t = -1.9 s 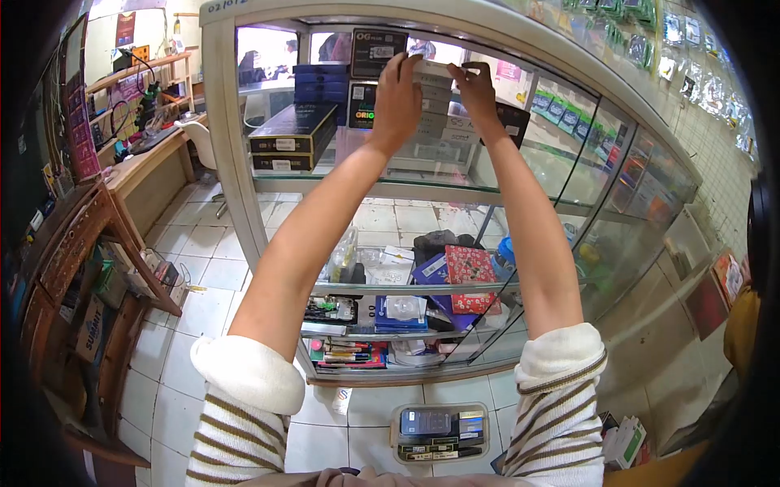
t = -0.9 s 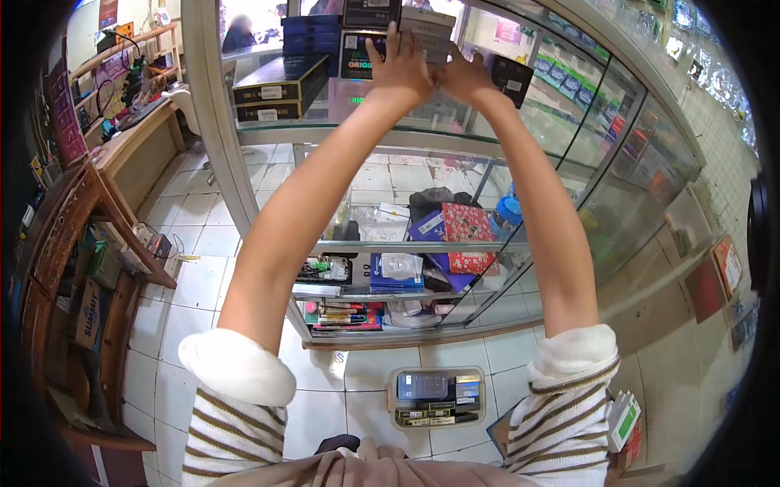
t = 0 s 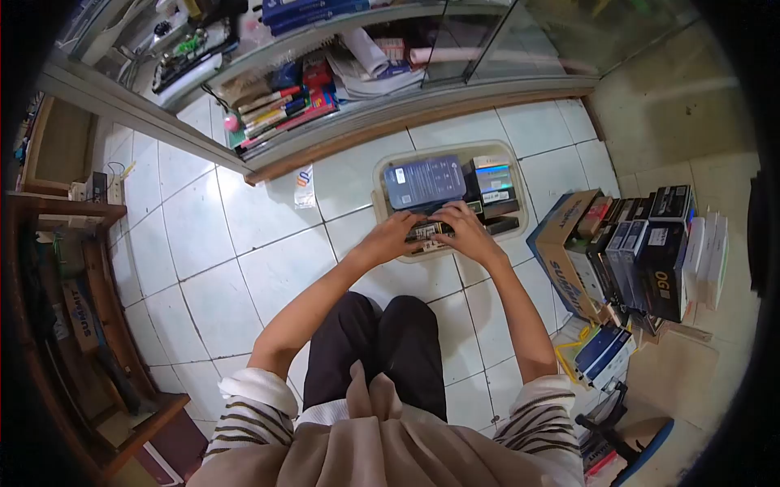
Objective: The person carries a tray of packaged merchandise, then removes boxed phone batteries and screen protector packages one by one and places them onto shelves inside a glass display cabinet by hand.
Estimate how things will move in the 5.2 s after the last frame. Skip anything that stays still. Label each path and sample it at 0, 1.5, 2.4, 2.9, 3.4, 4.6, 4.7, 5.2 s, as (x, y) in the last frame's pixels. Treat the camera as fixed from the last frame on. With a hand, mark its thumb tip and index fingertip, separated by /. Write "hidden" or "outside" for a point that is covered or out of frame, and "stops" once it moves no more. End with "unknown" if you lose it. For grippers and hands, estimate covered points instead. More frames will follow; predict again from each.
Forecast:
black and gold anti-static box: (435, 219) (435, 219) (435, 219) (435, 219) (448, 206) hidden hidden hidden

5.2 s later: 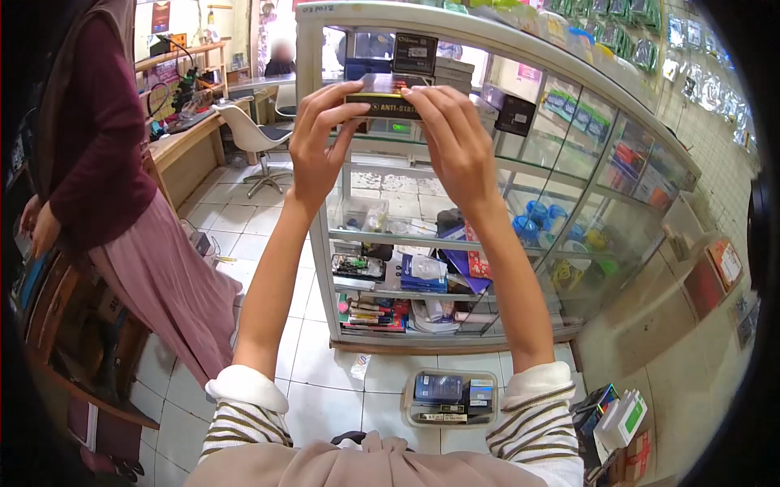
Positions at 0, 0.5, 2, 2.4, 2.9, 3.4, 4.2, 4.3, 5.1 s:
black and gold anti-static box: (388, 101) (356, 92) hidden hidden hidden (352, 93) stops
black box with cream numbered label: (442, 418) (442, 418) (442, 418) (441, 413) (439, 374) (440, 247) (362, 83) (353, 79) (349, 72)
left hand: (360, 119)/(361, 103) (342, 117)/(349, 93) (439, 398)/(446, 390) (423, 418)/(428, 408) (433, 370)/(437, 359) (432, 256)/(429, 234) (347, 98)/(348, 87) (340, 95)/(341, 83) (357, 122)/(346, 83)
right hand: (428, 124)/(413, 90) (381, 102)/(373, 82) (451, 396)/(450, 386) (437, 418)/(436, 407) (448, 374)/(449, 361) (460, 257)/(459, 233) (383, 97)/(377, 79) (377, 90)/(368, 71) (361, 99)/(364, 58)

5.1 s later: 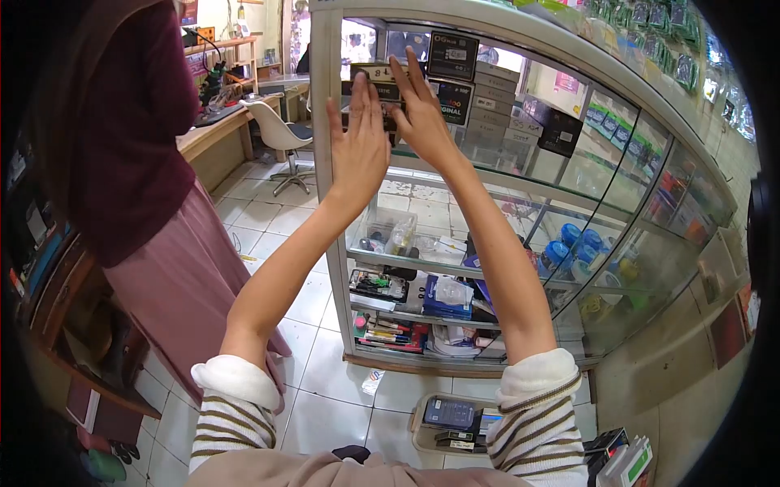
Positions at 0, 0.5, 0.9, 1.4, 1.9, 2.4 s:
left hand: (383, 133)/(371, 86) (390, 135)/(377, 87) (392, 137)/(378, 89) (397, 120)/(380, 72) (421, 205)/(406, 158) (455, 435)/(465, 420)
right hand: (389, 106)/(393, 57) (392, 103)/(416, 65) (390, 105)/(406, 79) (399, 102)/(409, 77) (432, 187)/(428, 161) (482, 428)/(483, 421)

